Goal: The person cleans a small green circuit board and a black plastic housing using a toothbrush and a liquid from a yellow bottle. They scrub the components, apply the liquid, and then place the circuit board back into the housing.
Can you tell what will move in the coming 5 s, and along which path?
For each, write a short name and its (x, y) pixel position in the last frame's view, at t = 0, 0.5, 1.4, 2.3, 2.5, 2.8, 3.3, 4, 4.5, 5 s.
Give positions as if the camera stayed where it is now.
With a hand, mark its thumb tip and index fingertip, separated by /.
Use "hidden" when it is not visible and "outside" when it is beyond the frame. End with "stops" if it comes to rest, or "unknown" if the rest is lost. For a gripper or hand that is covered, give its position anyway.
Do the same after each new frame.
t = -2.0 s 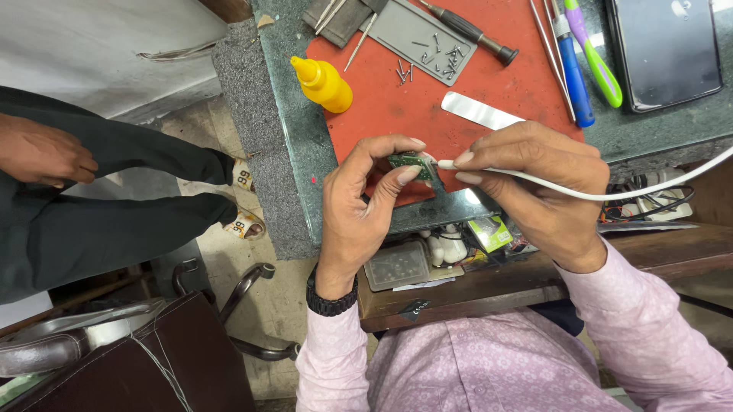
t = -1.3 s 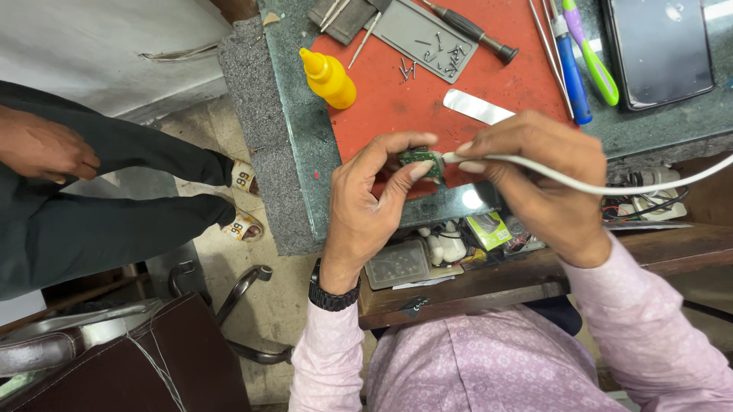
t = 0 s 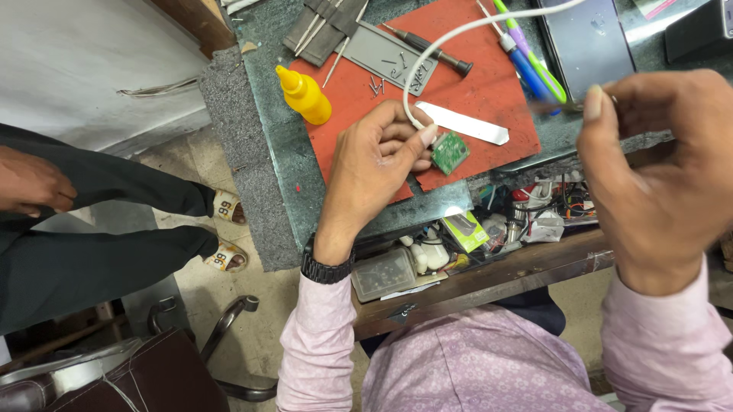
small green circuit board: (449, 152) (456, 147) (456, 151) (460, 157) (459, 152) (460, 144) (452, 130) (468, 142) (462, 155) (453, 169)
white charging cable: (447, 37) (450, 54) (480, 42) (536, 34) (586, 24) outside outside outside (532, 46) (420, 114)
metal tweezers: (578, 106) (576, 171) (502, 198) (509, 218) (512, 215) (517, 214) (520, 219) (545, 238) (500, 221) (483, 220)
left hand: (430, 132)/(425, 132) (436, 131)/(426, 129) (438, 130)/(428, 126) (443, 134)/(432, 131) (440, 132)/(432, 130) (441, 124)/(433, 116) (435, 110)/(432, 104) (451, 119)/(450, 105) (444, 135)/(436, 126) (438, 146)/(427, 140)
right hand: (599, 120)/(606, 114) (518, 150)/(535, 141) (472, 179)/(473, 164) (477, 192)/(480, 181) (477, 191)/(479, 177) (485, 193)/(491, 177) (490, 199)/(495, 181) (503, 201)/(515, 187) (479, 196)/(479, 183) (473, 201)/(471, 188)

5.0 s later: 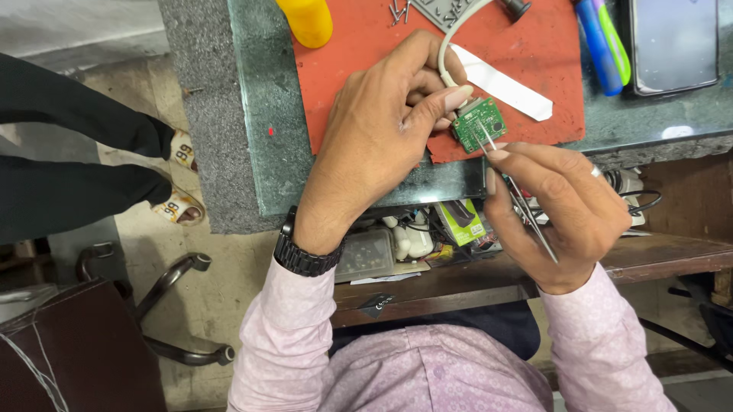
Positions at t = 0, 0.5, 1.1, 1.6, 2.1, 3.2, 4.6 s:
small green circuit board: (479, 124) (478, 140) (475, 140) (471, 141) (480, 130) (489, 113) (483, 100)
white charging cable: (449, 34) (448, 54) (445, 54) (449, 45) outside outside outside
metal tweezers: (518, 197) (520, 211) (518, 208) (516, 207) (532, 199) (568, 211) (603, 204)
left hand: (464, 88)/(450, 78) (464, 103)/(447, 90) (461, 103)/(446, 94) (457, 104)/(441, 96) (467, 96)/(451, 87) (472, 77)/(463, 73) (469, 65)/(478, 44)
right hand: (496, 173)/(502, 152) (497, 186)/(499, 167) (493, 178)/(498, 165) (492, 180)/(497, 167) (501, 175)/(504, 159) (535, 180)/(547, 153) (580, 179)/(594, 146)

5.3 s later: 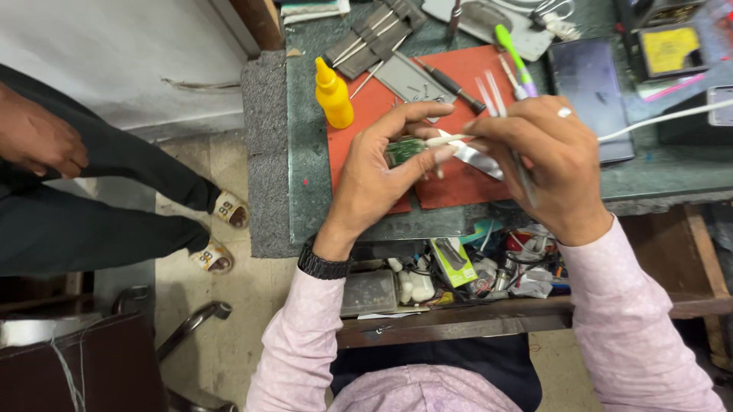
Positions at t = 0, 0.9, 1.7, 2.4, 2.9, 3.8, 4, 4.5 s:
small green circuit board: (404, 151) (447, 137) (430, 129) (448, 145) (468, 128) (465, 131) (463, 133) (438, 137)
white charging cable: (619, 134) (604, 103) (524, 81) (625, 113) stops
metal tweezers: (510, 140) (518, 134) (565, 93) (519, 145) (536, 128) (537, 130) (535, 132) (549, 113)
left hand: (449, 155)/(451, 107) (458, 164)/(456, 104) (447, 152)/(444, 92) (460, 160)/(463, 117) (466, 159)/(456, 93) (439, 132)/(448, 106) (440, 136)/(447, 106) (421, 134)/(428, 111)
right hand: (462, 135)/(469, 119) (480, 137)/(482, 118) (523, 101)/(514, 85) (472, 150)/(470, 131) (489, 137)/(491, 127) (487, 140)/(489, 126) (485, 143)/(488, 131) (528, 91)/(522, 80)

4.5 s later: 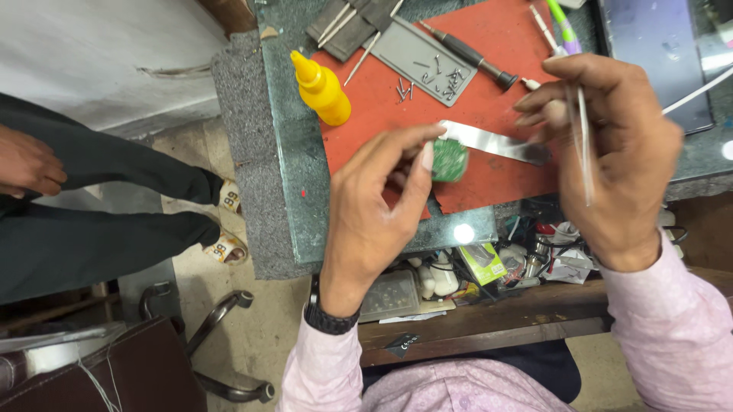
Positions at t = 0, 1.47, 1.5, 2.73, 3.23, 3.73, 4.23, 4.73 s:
small green circuit board: (448, 160) (429, 174) stops
metal tweezers: (582, 132) (513, 148) stops
yellow squeeze bottle: (323, 93) (552, 185) (549, 185) (539, 191) (523, 175) (557, 178) (320, 83) (322, 98)
left hand: (427, 158)/(434, 130) (439, 193)/(422, 153) (440, 193)/(422, 154) (441, 194)/(426, 152) (443, 195)/(426, 153) (442, 193)/(425, 154) (441, 193)/(412, 150) (439, 193)/(424, 154)
right hand: (556, 106)/(547, 90) (540, 197)/(538, 148) (538, 196)/(530, 149) (555, 205)/(531, 165) (522, 188)/(514, 148) (537, 188)/(551, 144) (323, 102)/(313, 36) unknown

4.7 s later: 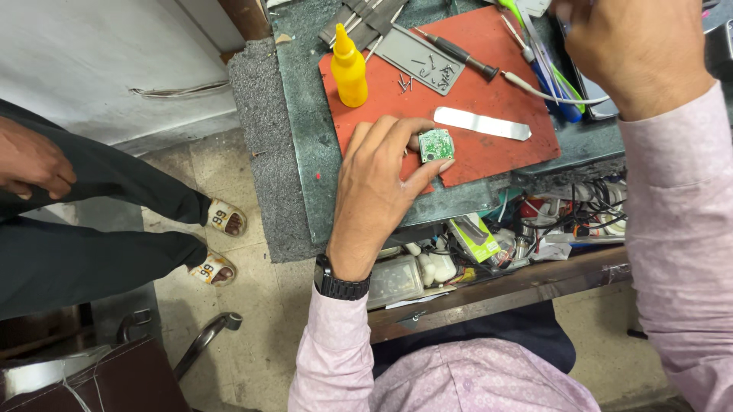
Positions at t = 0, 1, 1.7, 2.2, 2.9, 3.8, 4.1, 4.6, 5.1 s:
green and purple toothbrush: (547, 63) (558, 33) (498, 194) (471, 179) (495, 168) (496, 135) (499, 137) (497, 141) (489, 136)

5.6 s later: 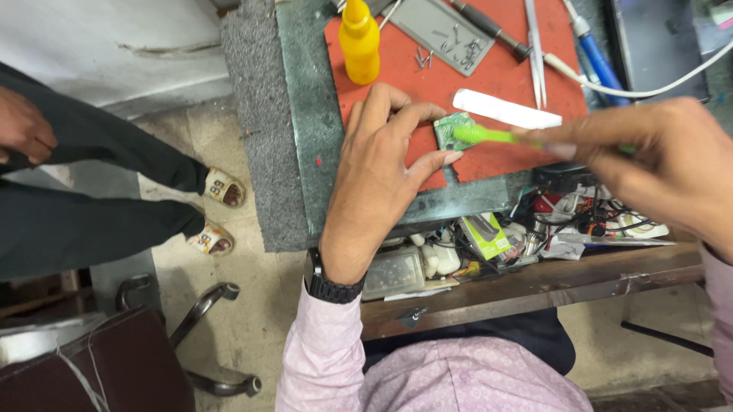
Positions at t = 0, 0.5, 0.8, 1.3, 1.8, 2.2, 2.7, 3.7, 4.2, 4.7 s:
small green circuit board: (454, 132) (457, 129) (457, 129) (456, 130) (462, 133) (463, 136) (460, 137) (459, 151) (460, 149) (454, 155)
green and purple toothbrush: (543, 141) (524, 151) (529, 152) (552, 146) (524, 152) (521, 122) (546, 123) (524, 201) (522, 205) (492, 183)
left hand: (454, 160)/(437, 112) (452, 160)/(440, 112) (452, 158)/(440, 112) (451, 158)/(440, 113) (456, 161)/(445, 115) (455, 159)/(446, 113) (454, 162)/(445, 114) (474, 179)/(436, 133) (457, 179)/(445, 132) (452, 179)/(440, 136)
right hand: (582, 156)/(532, 136) (554, 155)/(513, 130) (559, 158)/(520, 136) (578, 156)/(522, 138) (552, 153)/(513, 140) (549, 137)/(521, 128) (563, 142)/(534, 132) (534, 216)/(524, 178) (525, 219)/(520, 172) (512, 229)/(489, 167)

